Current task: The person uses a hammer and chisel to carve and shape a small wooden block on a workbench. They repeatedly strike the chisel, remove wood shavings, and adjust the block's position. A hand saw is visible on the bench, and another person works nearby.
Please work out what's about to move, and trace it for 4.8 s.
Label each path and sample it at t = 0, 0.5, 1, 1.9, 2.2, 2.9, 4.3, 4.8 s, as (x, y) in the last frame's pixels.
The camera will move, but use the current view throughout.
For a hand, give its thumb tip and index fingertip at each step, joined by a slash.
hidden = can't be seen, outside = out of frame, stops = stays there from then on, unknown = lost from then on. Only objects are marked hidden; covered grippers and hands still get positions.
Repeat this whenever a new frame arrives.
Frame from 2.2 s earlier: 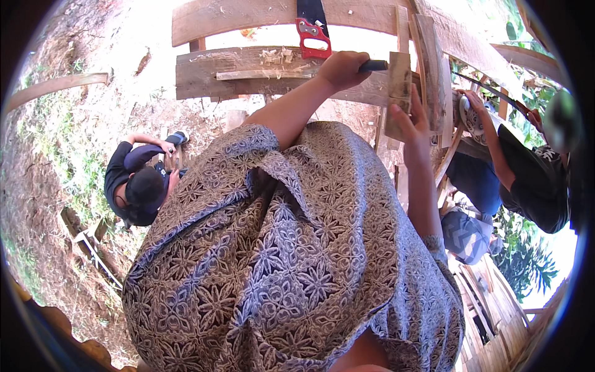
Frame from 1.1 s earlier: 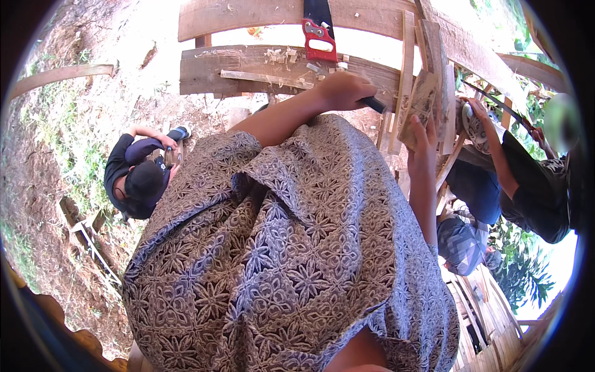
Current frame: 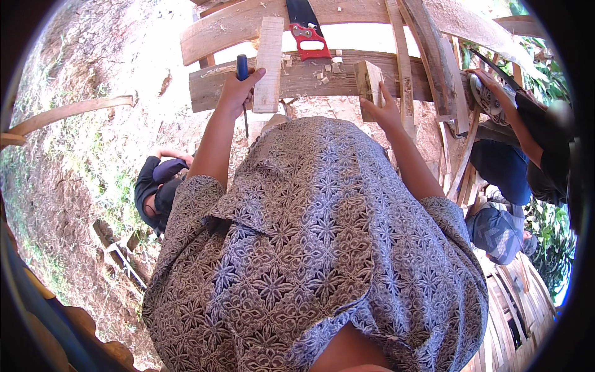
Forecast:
blue-handled chisel: (243, 78) (237, 87) (270, 52) (302, 63) (325, 58) (320, 66) (309, 56) (229, 78)
short thick wooden block: (369, 88) (364, 75) stops
flat pale wooden slat: (269, 65) (264, 65) (342, 68) (382, 83) (372, 79) (389, 79) (377, 82) (273, 81)
left hand: (264, 70)/(258, 76) (260, 80)/(253, 80) (312, 55)/(303, 45) (332, 67)/(316, 28) (337, 59)/(341, 45) (339, 66)/(337, 39) (338, 57)/(328, 51) (249, 62)/(247, 69)
right hand: (361, 101)/(380, 83) (345, 88)/(364, 68) (349, 46)/(325, 49) (386, 59)/(369, 56) (370, 56)/(356, 52) (396, 56)/(375, 56) (374, 52)/(360, 53) (293, 121)/(300, 78)

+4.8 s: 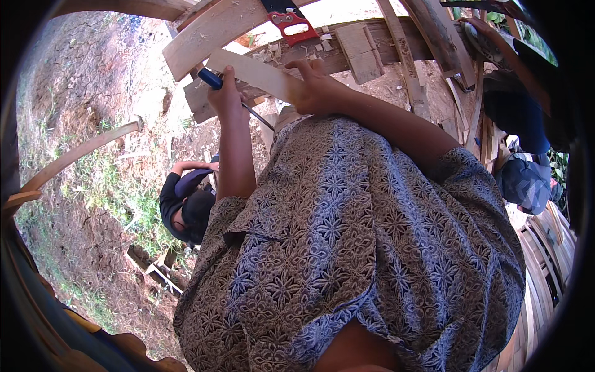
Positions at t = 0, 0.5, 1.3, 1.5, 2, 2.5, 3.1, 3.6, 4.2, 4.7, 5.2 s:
blue-handled chisel: (217, 84) (208, 141) (311, 91) (341, 79) (357, 57) (350, 45) (344, 48) (344, 46) (348, 48) stops
short thick wooden block: (360, 52) (360, 52) (360, 52) (340, 45) (379, 80) (431, 84) (450, 51) (440, 48) (377, 56) (422, 44) (381, 61)
flat pale wooden slat: (258, 76) (269, 83) (260, 77) stops
left hand: (232, 63)/(232, 71) (213, 125)/(217, 125) (320, 94)/(309, 91) (342, 83)/(334, 78) (359, 63)/(350, 56) (353, 50)/(346, 48) (346, 50)/(339, 51) (349, 43)/(339, 50) (348, 51)/(342, 49) stops
right hand: (290, 110)/(287, 66) (302, 74)/(292, 70) (330, 60)/(336, 35) (336, 64)/(350, 37) (371, 91)/(391, 71) (425, 95)/(444, 80) (428, 56)/(448, 43) (411, 58)/(438, 46) (379, 69)/(396, 48) (407, 57)/(423, 43) (385, 69)/(400, 51)

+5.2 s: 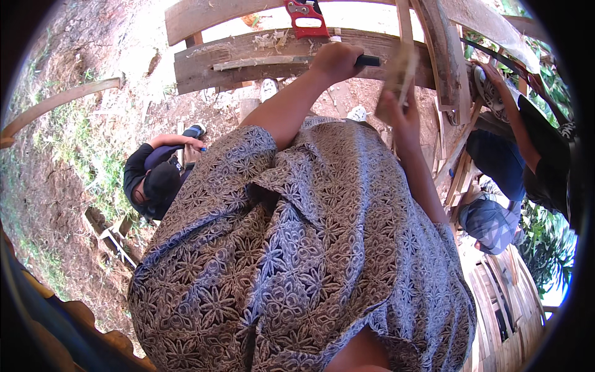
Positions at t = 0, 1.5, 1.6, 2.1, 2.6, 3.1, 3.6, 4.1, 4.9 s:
blue-handled chisel: (363, 60) (356, 62) (356, 62) (355, 62) (352, 62) (350, 69) (351, 80) (350, 78) (267, 53)
short thick wooden block: (397, 82) (388, 80) (430, 82) (390, 72) (396, 76) (403, 88) (377, 89) (339, 51) (332, 68)
left hand: (361, 64)/(358, 57) (352, 66)/(347, 63) (351, 66)/(347, 62) (349, 68)/(344, 62) (348, 65)/(343, 61) (345, 75)/(342, 70) (341, 89)/(339, 83) (348, 85)/(342, 79) (285, 50)/(279, 57)
right hand: (398, 91)/(416, 77) (395, 90)/(402, 79) (408, 86)/(418, 79) (395, 82)/(404, 74) (402, 86)/(408, 79) (398, 96)/(402, 88) (378, 104)/(382, 90) (338, 89)/(352, 57) (327, 98)/(336, 58)

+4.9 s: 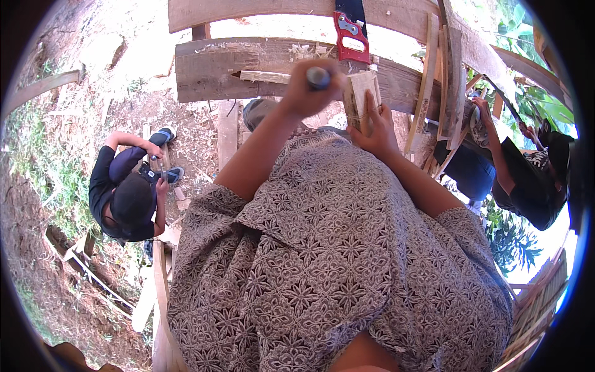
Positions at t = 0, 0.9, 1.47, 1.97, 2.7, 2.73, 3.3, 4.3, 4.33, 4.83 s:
blue-handled chisel: (318, 79) (382, 108) (382, 106) (382, 104) (382, 105) (380, 105) (377, 108) (390, 91) (392, 91) (422, 118)
short thick wooden block: (362, 99) (425, 136) (412, 126) (413, 127) (416, 124) (398, 123) (445, 149) (411, 125) (412, 124) (426, 134)
left hand: (345, 83)/(333, 88) (374, 107)/(371, 104) (374, 104)/(371, 101) (376, 101)/(374, 99) (381, 95)/(383, 89) (381, 95)/(383, 89) (379, 95)/(384, 87) (387, 101)/(394, 92) (389, 101)/(396, 91) (421, 124)/(426, 114)
right hand: (350, 130)/(369, 90) (425, 149)/(429, 132) (413, 138)/(416, 123) (417, 137)/(414, 123) (426, 137)/(423, 127) (417, 137)/(412, 124) (432, 142)/(426, 134) (408, 134)/(416, 122) (408, 132)/(417, 120) (419, 143)/(430, 128)

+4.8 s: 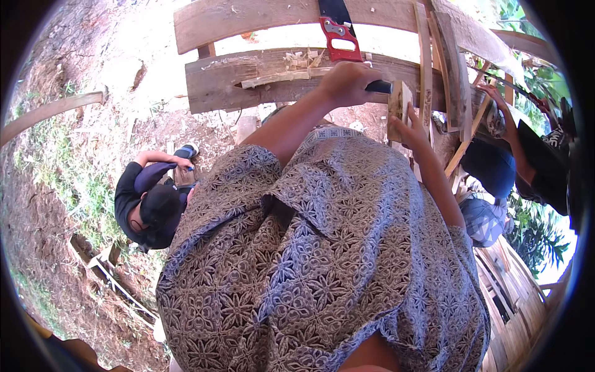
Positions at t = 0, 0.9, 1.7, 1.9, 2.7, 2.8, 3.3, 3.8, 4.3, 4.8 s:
blue-handled chisel: (374, 86) (375, 104) (319, 88) (289, 77) (301, 98) (306, 103) (287, 130) (289, 121) (302, 102) (333, 72)
short thick wooden block: (400, 110) (347, 65) (339, 63) (321, 59) (372, 81) (375, 84) (375, 94) (375, 94) (387, 105) (387, 108)
flat pale wooden slat: (284, 77) (284, 77) (284, 77) (284, 77) (284, 77) (284, 77) (284, 77) (284, 77) (284, 77) (359, 95)
thin wood sliver: hidden hidden hidden hidden (296, 87) (305, 91) (304, 110) (303, 101) (314, 94) (309, 84)
left hand: (374, 92)/(376, 82) (375, 108)/(390, 99) (325, 92)/(315, 78) (286, 81)/(286, 67) (313, 94)/(309, 84) (313, 97)/(310, 87) (286, 124)/(306, 108) (281, 119)/(293, 106) (300, 101)/(304, 94) (329, 77)/(335, 72)
right hand: (391, 118)/(406, 105) (349, 105)/(349, 68) (340, 101)/(341, 54) (323, 98)/(321, 52) (371, 115)/(379, 83) (372, 117)/(383, 86) (365, 125)/(381, 86) (358, 110)/(390, 83) (367, 103)/(398, 106) (348, 91)/(342, 95)

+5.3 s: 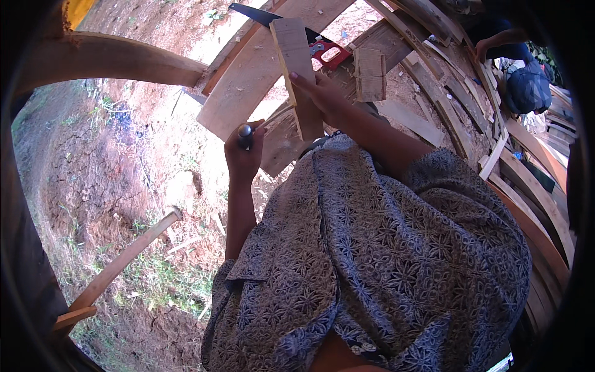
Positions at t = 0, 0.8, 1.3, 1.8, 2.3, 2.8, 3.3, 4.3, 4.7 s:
blue-handled chisel: (245, 137) (243, 140) (237, 130) (277, 111) (254, 131) (253, 114) (270, 125) (247, 112) (278, 125)
flat pale wooden slat: (297, 78) (293, 81) (268, 67) (297, 32) (280, 48) (268, 58) (295, 87) (302, 109) (334, 120)
thin wood sliver: (275, 116) (277, 122) (285, 111) (282, 112) (278, 112) (266, 140) (270, 170) (258, 157) hidden
left hand: (261, 127)/(260, 124) (264, 132)/(266, 130) (258, 122)/(263, 122) (279, 116)/(271, 113) (268, 128)/(268, 117) (270, 108)/(281, 114) (289, 126)/(289, 133) (270, 106)/(274, 112) (280, 117)/(273, 119)
right hand: (295, 71)/(292, 78) (296, 61)/(292, 80) (279, 41)/(266, 65) (294, 11)/(291, 30) (274, 33)/(270, 53) (262, 66)/(257, 69) (279, 79)/(283, 92) (303, 114)/(301, 117) (320, 113)/(315, 109)

